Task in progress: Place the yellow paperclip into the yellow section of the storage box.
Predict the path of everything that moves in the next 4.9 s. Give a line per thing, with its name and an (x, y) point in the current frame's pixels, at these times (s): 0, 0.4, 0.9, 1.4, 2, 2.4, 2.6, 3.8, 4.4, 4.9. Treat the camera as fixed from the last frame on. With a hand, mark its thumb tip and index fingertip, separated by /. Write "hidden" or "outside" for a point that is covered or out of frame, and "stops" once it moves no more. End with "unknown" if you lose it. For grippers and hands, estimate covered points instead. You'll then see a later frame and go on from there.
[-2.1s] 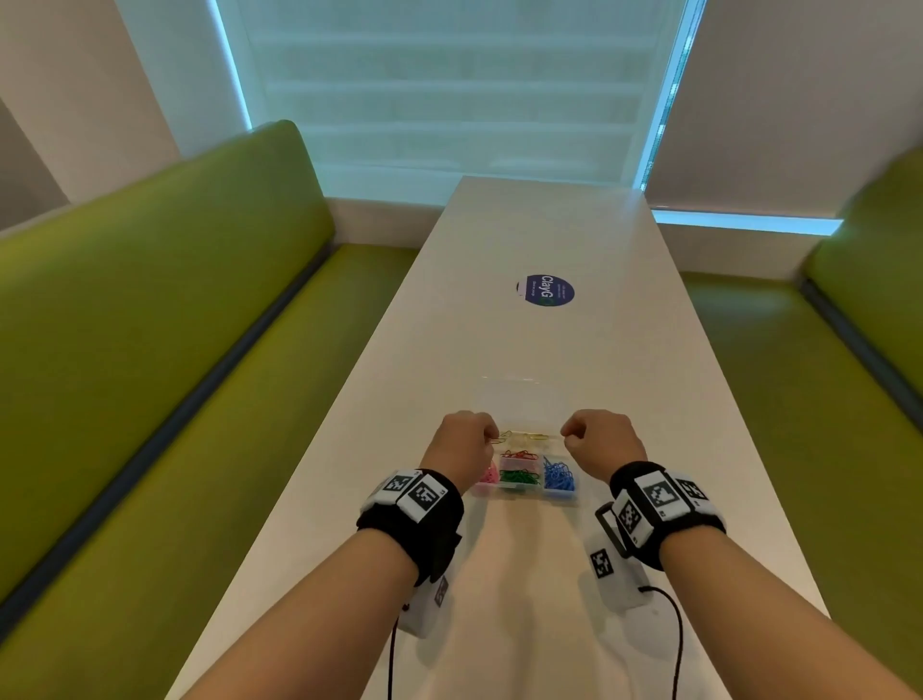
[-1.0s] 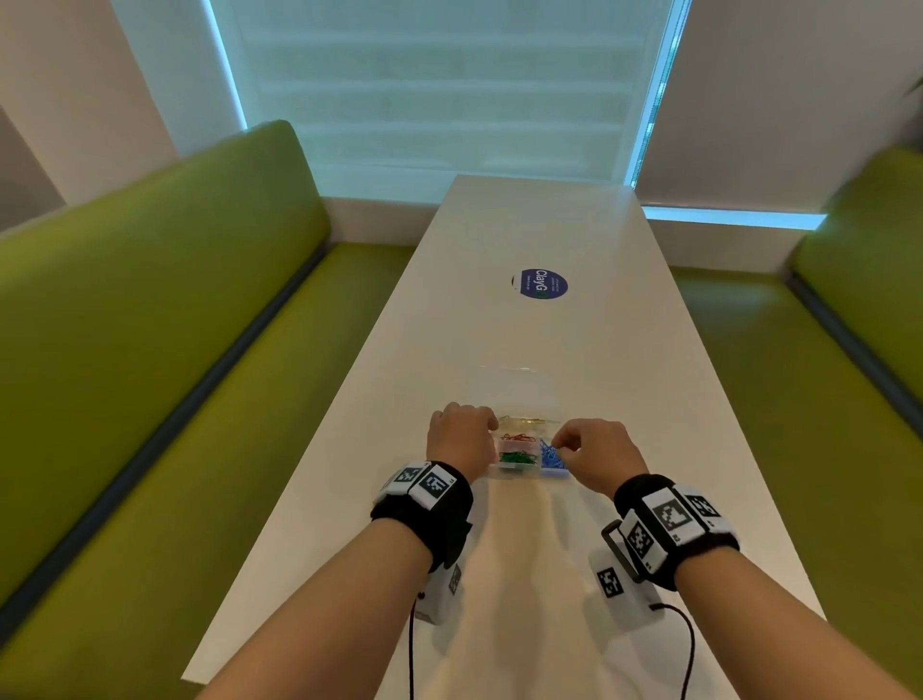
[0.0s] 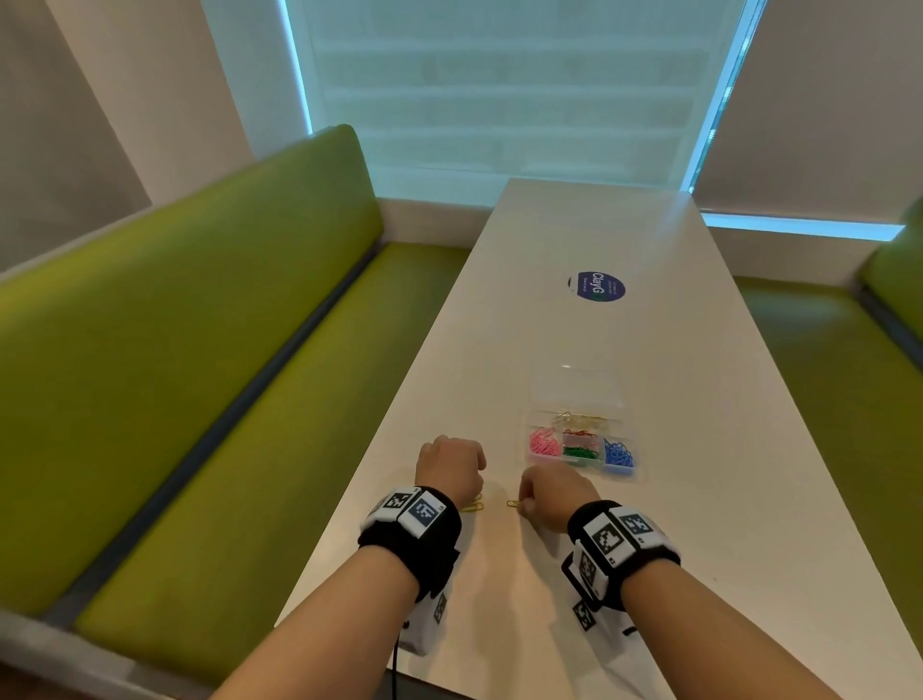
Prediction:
yellow paperclip: (513, 504) (537, 509) (559, 515) (559, 515) (576, 494) (609, 406) (599, 414) hidden hidden hidden
yellow paperclip: (475, 507) hidden hidden hidden hidden (550, 410) (554, 408) (547, 409) (460, 486) (465, 485)
left hand: (469, 463)/(478, 456) (475, 491)/(466, 477) (476, 497)/(466, 484) (481, 498)/(466, 484) (510, 456)/(512, 455) (534, 417)/(540, 417) (536, 408)/(542, 407) (530, 415)/(534, 408) (444, 484)/(453, 473) (464, 504)/(458, 496)
right hand: (520, 498)/(519, 496) (542, 504)/(544, 507) (564, 515)/(565, 513) (567, 514)/(566, 513) (579, 493)/(583, 498) (626, 401)/(616, 406) (616, 405)/(605, 410) (589, 435)/(583, 433) (484, 513)/(481, 499) (496, 513)/(498, 510)

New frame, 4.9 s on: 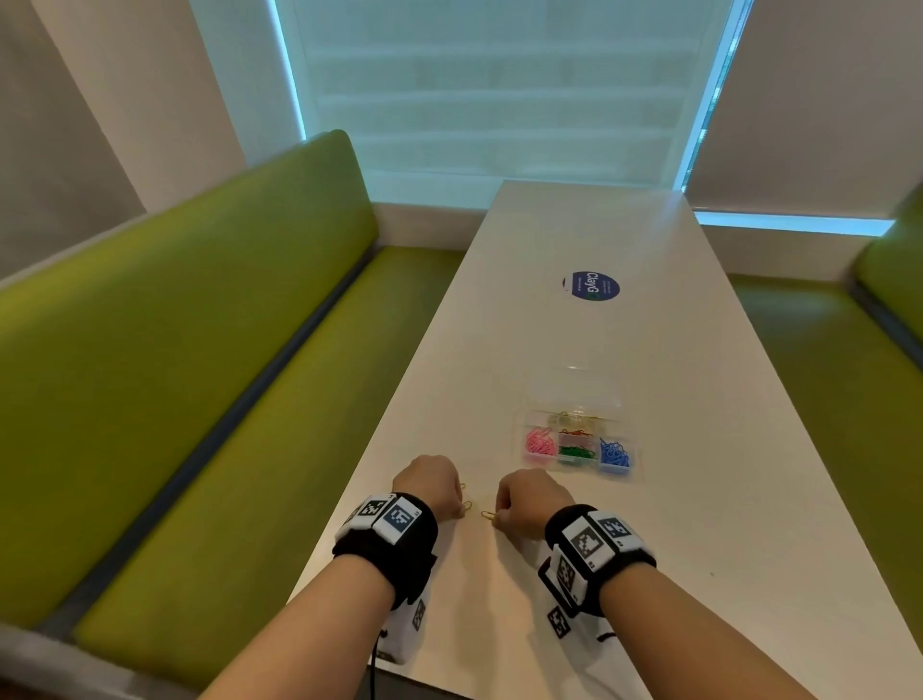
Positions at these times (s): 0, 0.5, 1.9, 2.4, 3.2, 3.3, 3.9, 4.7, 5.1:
yellow paperclip: (467, 507) (503, 450) hidden hidden hidden hidden hidden hidden hidden
yellow paperclip: hidden hidden (449, 485) (449, 485) (449, 485) (453, 491) (494, 488) (582, 416) (604, 405)
left hand: (461, 505)/(456, 497) (491, 445)/(492, 447) (560, 399)/(574, 399) (546, 415)/(539, 414) (436, 438)/(436, 437) (435, 440)/(435, 438) (449, 473)/(445, 468) (486, 444)/(481, 439) (550, 382)/(553, 380)
right hand: (494, 513)/(496, 510) (550, 453)/(554, 458) (638, 410)/(627, 412) (576, 446)/(568, 446) (457, 484)/(459, 478) (462, 485)/(465, 483) (498, 483)/(502, 493) (588, 416)/(591, 422) (611, 405)/(604, 399)

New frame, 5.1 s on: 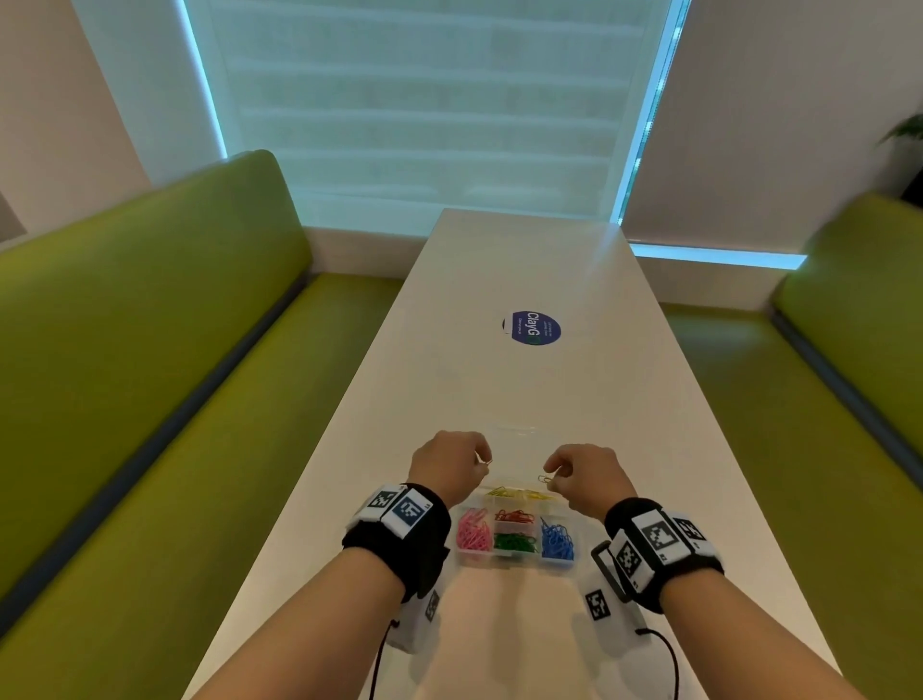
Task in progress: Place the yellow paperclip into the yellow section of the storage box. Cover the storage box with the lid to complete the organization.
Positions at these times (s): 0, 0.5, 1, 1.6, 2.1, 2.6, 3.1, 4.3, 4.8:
clear plastic lid: (516, 452) (516, 452) (516, 452) (516, 452) (521, 440) (525, 441) (525, 457) (521, 514) (517, 531)
left hand: (483, 457)/(488, 452) (496, 457)/(501, 457) (481, 475)/(495, 482) (475, 457)/(457, 437) (479, 464)/(465, 430) (472, 471)/(473, 445) (474, 469)/(471, 456) (493, 552)/(491, 507) (475, 580)/(483, 512)
right hand: (552, 479)/(545, 471) (542, 480)/(542, 477) (543, 471)/(543, 473) (564, 465)/(571, 456) (567, 474)/(577, 442) (576, 474)/(571, 457) (579, 427)/(573, 441) (561, 556)/(567, 513) (552, 586)/(580, 512)

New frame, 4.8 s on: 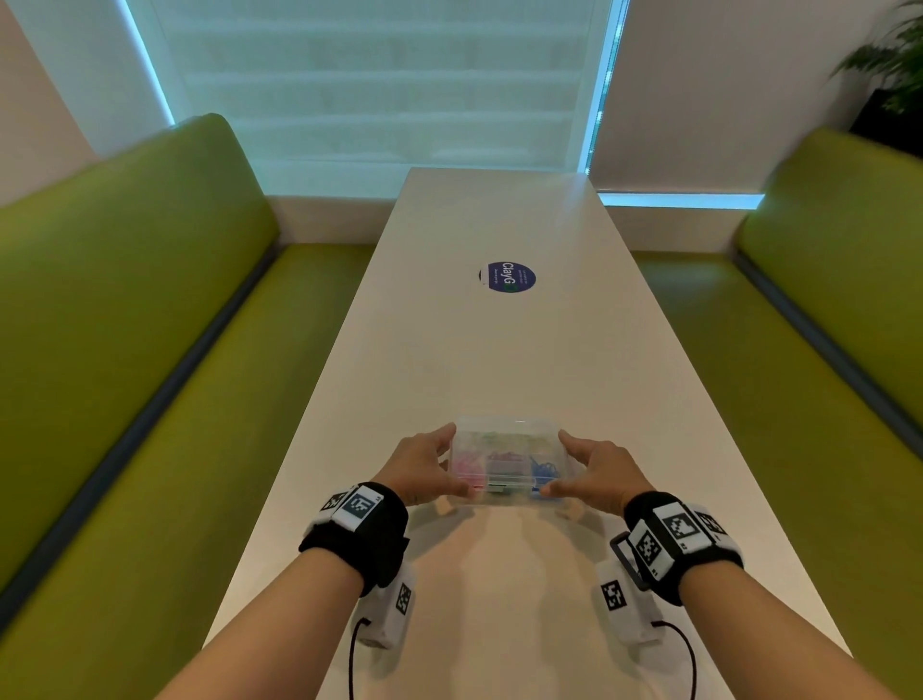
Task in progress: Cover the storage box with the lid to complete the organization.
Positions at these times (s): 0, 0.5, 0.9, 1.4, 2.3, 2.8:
clear compartment box of paperclips: (505, 471) (505, 471) (505, 471) (507, 466) (514, 455) (513, 452)
left hand: (472, 496)/(474, 440) (470, 499)/(471, 439) (472, 496)/(468, 441) (480, 482)/(457, 426) (487, 467)/(461, 417) (484, 463)/(462, 420)
right hand: (540, 494)/(562, 432) (538, 498)/(541, 438) (538, 498)/(537, 445) (535, 486)/(553, 432) (539, 471)/(556, 420) (542, 472)/(564, 423)

